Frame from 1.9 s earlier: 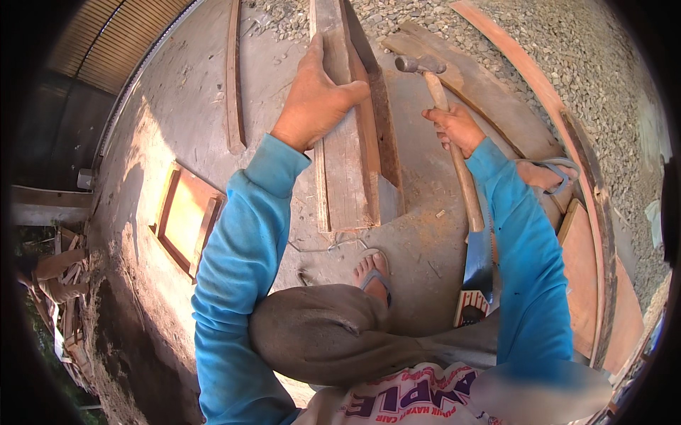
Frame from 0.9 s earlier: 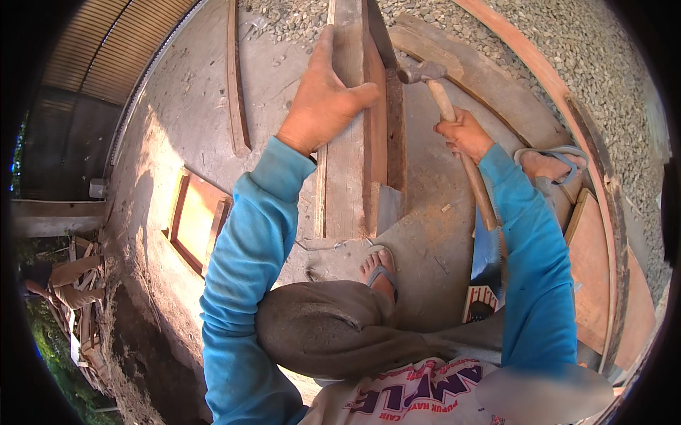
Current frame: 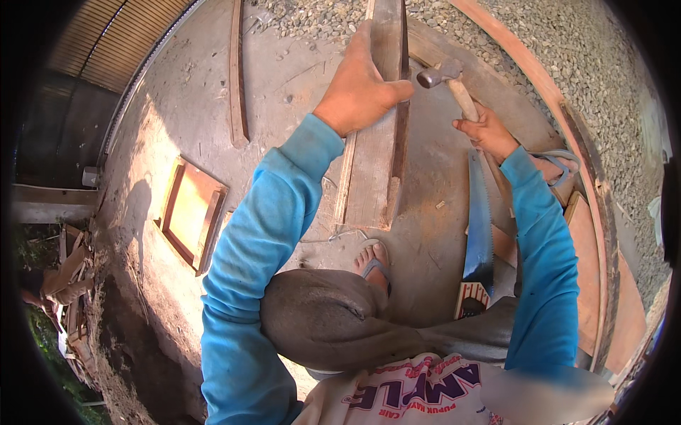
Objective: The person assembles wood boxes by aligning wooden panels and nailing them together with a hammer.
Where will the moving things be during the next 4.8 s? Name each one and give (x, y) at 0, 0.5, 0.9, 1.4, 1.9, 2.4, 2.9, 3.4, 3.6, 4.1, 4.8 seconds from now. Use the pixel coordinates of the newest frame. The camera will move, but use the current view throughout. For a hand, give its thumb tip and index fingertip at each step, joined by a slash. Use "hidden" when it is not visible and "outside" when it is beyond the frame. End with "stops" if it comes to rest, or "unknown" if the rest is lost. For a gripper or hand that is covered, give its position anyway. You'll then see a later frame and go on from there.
wooden box with plywood panel: (378, 117) (371, 114) (410, 130) (438, 116) (425, 125) (463, 146) (446, 148) (442, 153) (441, 155) (439, 156) (443, 161)
wooden-handled hammer: (470, 113) (433, 157) (472, 224) (441, 272) (455, 281) (477, 297) (447, 268) (439, 277) stops
hand saw with stars-and-stripes handle: (478, 239) (478, 239) (478, 239) (478, 239) (478, 239) (478, 239) (478, 239) (473, 235) (470, 241) (549, 213) (503, 224)
left hand: (405, 87)/(368, 25) (396, 87)/(358, 20) (448, 96)/(404, 24) (471, 83)/(431, 27) (455, 80)/(426, 26) (465, 94)/(462, 80) (443, 101)/(426, 112) (435, 112)/(420, 118) (431, 113)/(417, 118) (434, 111)/(420, 118) (456, 114)/(444, 117)
right hand: (458, 127)/(457, 119) (441, 180)/(438, 165) (459, 226)/(465, 227) (434, 260)/(437, 261) (428, 249)/(480, 226) (407, 202)/(478, 176) (439, 264)/(449, 255) (475, 252)/(481, 259) (467, 253)/(469, 257) (540, 227)/(539, 228) (502, 227)/(504, 229)

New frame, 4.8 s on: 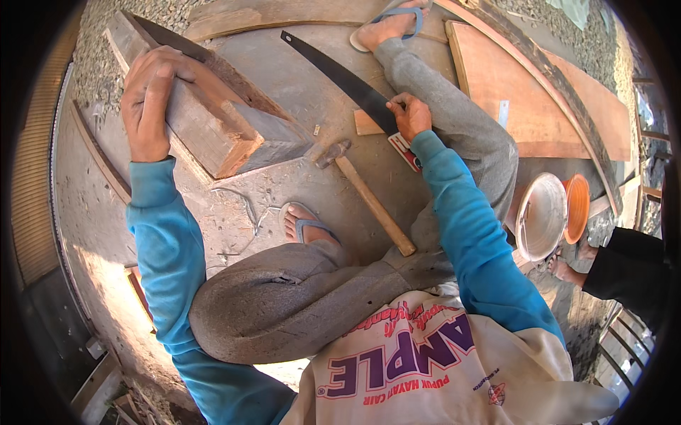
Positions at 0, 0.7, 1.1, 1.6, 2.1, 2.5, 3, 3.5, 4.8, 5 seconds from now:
wooden box with plywood panel: (208, 106) (190, 105) (189, 91) (182, 74) (167, 82) (161, 85) (170, 80) (180, 78) (177, 75) (175, 83)
wooden-handled hammer: (364, 191) (364, 191) (364, 191) (364, 191) (364, 191) (364, 191) (365, 187) (418, 135) outside hidden
hand saw with stars-and-stripes handle: (364, 98) (366, 132) stops
metal nail: hidden hidden hidden (251, 98) (237, 88) (239, 80) (237, 77) (242, 71) (248, 73) (245, 79)
left hand: (169, 69)/(183, 75) (180, 64)/(189, 76) (209, 54)/(202, 68) (239, 42)/(233, 52) (257, 98)/(262, 80) (259, 99)/(260, 95) (257, 94)/(256, 97) (259, 92)/(259, 94) (268, 88)/(267, 89) (266, 92)/(266, 92)
right hand: (389, 103)/(395, 103) (362, 176)/(360, 169) (372, 157)/(375, 151) (301, 78)/(307, 68) (266, 77)/(268, 64) (305, 56)/(317, 15) (360, 201)/(371, 188) (414, 190)/(411, 175) (499, 98)/(485, 30) unknown

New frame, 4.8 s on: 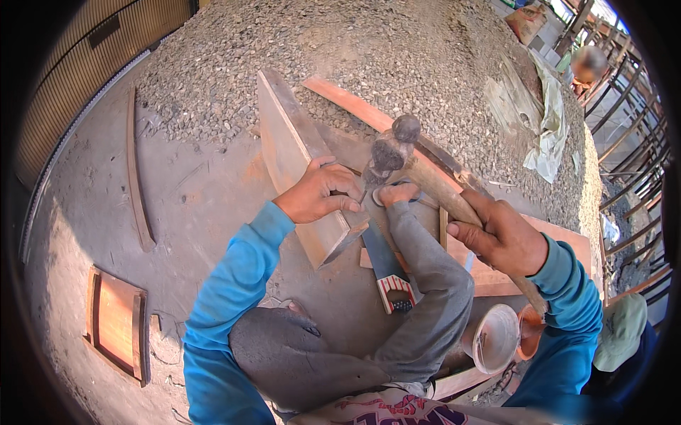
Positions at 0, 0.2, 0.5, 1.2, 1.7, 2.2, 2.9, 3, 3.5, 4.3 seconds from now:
wooden box with plywood panel: (309, 170) (305, 173) (305, 175) (303, 177) (302, 178) (298, 180) (302, 177) (294, 178) (303, 177) (301, 182)
wooden-handled hammer: (447, 200) (495, 134) (445, 195) (508, 118) (607, 119) (610, 99) (489, 188) (428, 235) (411, 267) (528, 193)
metal nail: (362, 198) (358, 200) (357, 205) (341, 229) stops
left hand: (357, 209)/(354, 209) (356, 210)/(354, 210) (354, 211)/(351, 210) (341, 172)/(337, 182) (338, 174)/(334, 185) (342, 178)/(338, 186) stops
right hand: (457, 222)/(458, 208) (480, 186)/(480, 185) (455, 228)/(456, 217) (490, 181)/(488, 179) (576, 108)/(556, 126) (581, 117)/(563, 118) (479, 236)/(477, 227) (440, 252)/(448, 248) (445, 268)/(449, 255) (508, 225)/(511, 214)

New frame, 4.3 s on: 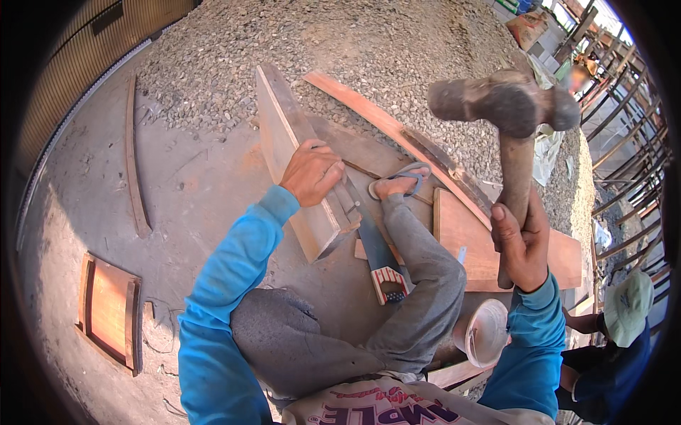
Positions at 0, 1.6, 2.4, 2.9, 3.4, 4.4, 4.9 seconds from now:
wooden box with plywood panel: (302, 168) (297, 170) (301, 169) (302, 170) (302, 172) (316, 172) (329, 173)
wooden-handled hammer: (516, 170) (522, 176) (534, 239) (574, 250) (568, 241) (334, 309) (427, 311)
right hand: (500, 208)/(503, 199) (497, 213)/(488, 215) (513, 255)/(497, 242) (590, 234)/(566, 232) (559, 234)/(537, 233) (340, 327)/(342, 320) (428, 336)/(431, 322)

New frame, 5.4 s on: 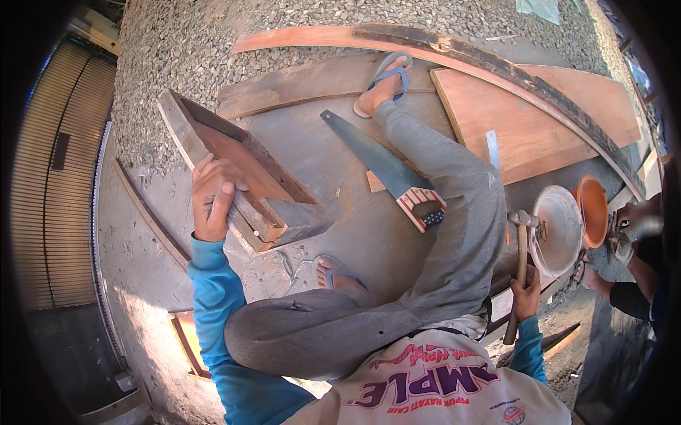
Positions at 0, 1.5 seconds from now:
wooden box with plywood panel: (239, 175) (235, 208)
left hand: (230, 183)/(239, 190) (186, 238)/(165, 213)
right hand: (515, 280)/(525, 264) (493, 210)/(507, 196)

